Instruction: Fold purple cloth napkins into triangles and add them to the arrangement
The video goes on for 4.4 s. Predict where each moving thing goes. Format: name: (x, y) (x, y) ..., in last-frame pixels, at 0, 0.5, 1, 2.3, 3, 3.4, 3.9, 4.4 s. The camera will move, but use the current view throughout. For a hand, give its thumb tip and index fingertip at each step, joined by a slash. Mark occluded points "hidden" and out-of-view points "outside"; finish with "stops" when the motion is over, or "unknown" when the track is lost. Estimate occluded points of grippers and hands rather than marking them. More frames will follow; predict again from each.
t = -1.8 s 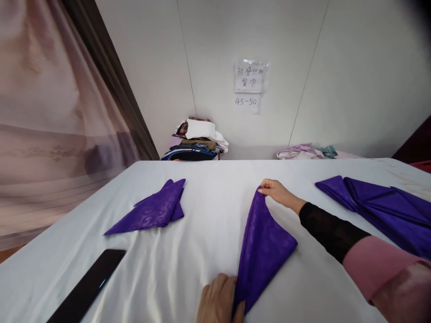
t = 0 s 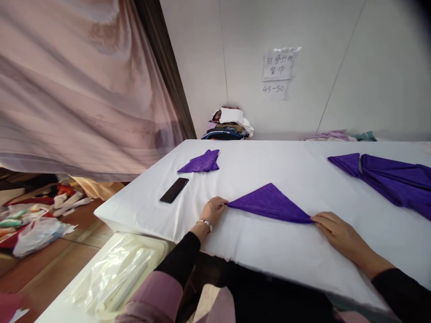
left hand: (224, 205)/(229, 203) (224, 203)/(225, 207) (250, 208)/(255, 197) unknown
right hand: (318, 224)/(310, 220) (319, 224)/(309, 222) (319, 223)/(307, 221) (277, 223)/(277, 204) (291, 221)/(292, 199) (251, 219)/(254, 197) (294, 236)/(291, 213) (296, 241)/(291, 218)

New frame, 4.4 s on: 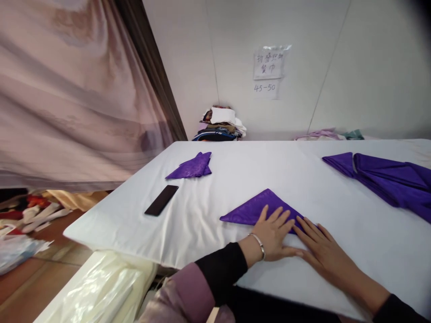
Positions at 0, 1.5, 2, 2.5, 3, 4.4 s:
left hand: (301, 253)/(295, 219) (221, 215)/(227, 213) (218, 214)/(224, 212) (218, 213)/(221, 215) (217, 214)/(218, 217) (253, 209)/(248, 209)

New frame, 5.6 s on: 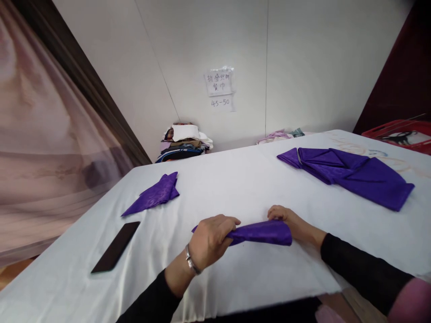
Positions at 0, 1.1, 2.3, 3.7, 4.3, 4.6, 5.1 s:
purple cloth napkin: (257, 232) (262, 223) (262, 232) (266, 226) (267, 225) (267, 224) (269, 214)
left hand: (230, 231)/(237, 232) (249, 235)/(258, 230) (231, 231)/(233, 220) (221, 220)/(223, 224) (222, 221)/(230, 221) (236, 229)/(246, 224) (248, 220)/(253, 214)

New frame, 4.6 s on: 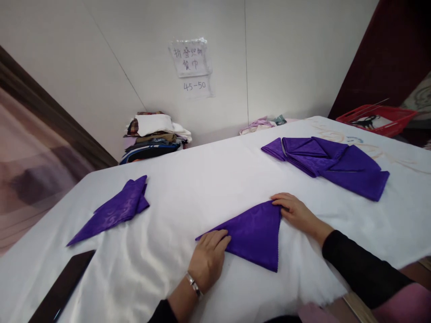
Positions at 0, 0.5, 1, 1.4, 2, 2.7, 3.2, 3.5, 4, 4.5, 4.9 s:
purple cloth napkin: (254, 233) (256, 220) (253, 217) (253, 219) (241, 234) (242, 227) (243, 222) stops
left hand: (219, 246)/(231, 238) (233, 231)/(238, 222) (262, 258)/(260, 229) (251, 243)/(255, 237) (258, 285)/(246, 245) (234, 249)/(231, 233) (226, 243)/(218, 222) (221, 238)/(219, 224) (223, 239)/(223, 231) stops
right hand: (284, 209)/(271, 206) (288, 205)/(277, 202) (288, 213)/(281, 211) (289, 217)/(281, 214) (278, 254)/(261, 256) (236, 207)/(235, 206) (243, 199)/(240, 194) (239, 195)/(237, 186) (240, 195)/(238, 187) (238, 195)/(240, 195) (236, 198)/(243, 200)

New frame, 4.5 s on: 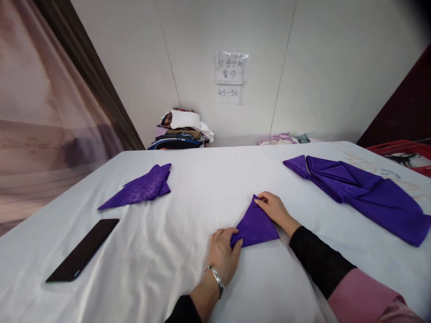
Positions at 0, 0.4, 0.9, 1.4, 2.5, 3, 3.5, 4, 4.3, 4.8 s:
left hand: (237, 240)/(239, 232) (237, 240)/(239, 232) (237, 239)/(238, 231) (236, 238)/(237, 229) (220, 233)/(222, 231) (228, 243)/(229, 242) (229, 250)/(232, 254) (231, 247)/(230, 256) (229, 248)/(234, 241) (249, 258)/(249, 243)

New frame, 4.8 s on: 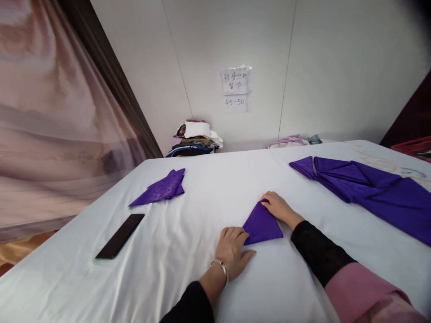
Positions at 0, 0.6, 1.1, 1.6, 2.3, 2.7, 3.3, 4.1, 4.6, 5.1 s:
purple cloth napkin: (261, 226) (256, 223) (254, 228) (251, 227) (249, 226) (255, 226) (254, 225) (255, 224) (257, 225) (250, 225)
left hand: (252, 250)/(252, 237) (236, 221)/(235, 233) (233, 226)/(231, 234) (232, 224)/(229, 226) (232, 223)/(232, 223) (231, 226)/(239, 217) (229, 229)/(241, 221) (232, 229)/(243, 221) (243, 232)/(243, 221) (243, 233)/(243, 221)
right hand: (263, 202)/(260, 203) (285, 227)/(276, 229) (281, 217)/(277, 221) (269, 224)/(265, 216) (263, 221)/(256, 212) (290, 238)/(284, 222) (285, 237)/(276, 230) (288, 235)/(286, 238) (298, 241)/(286, 239) (249, 245)/(246, 218)

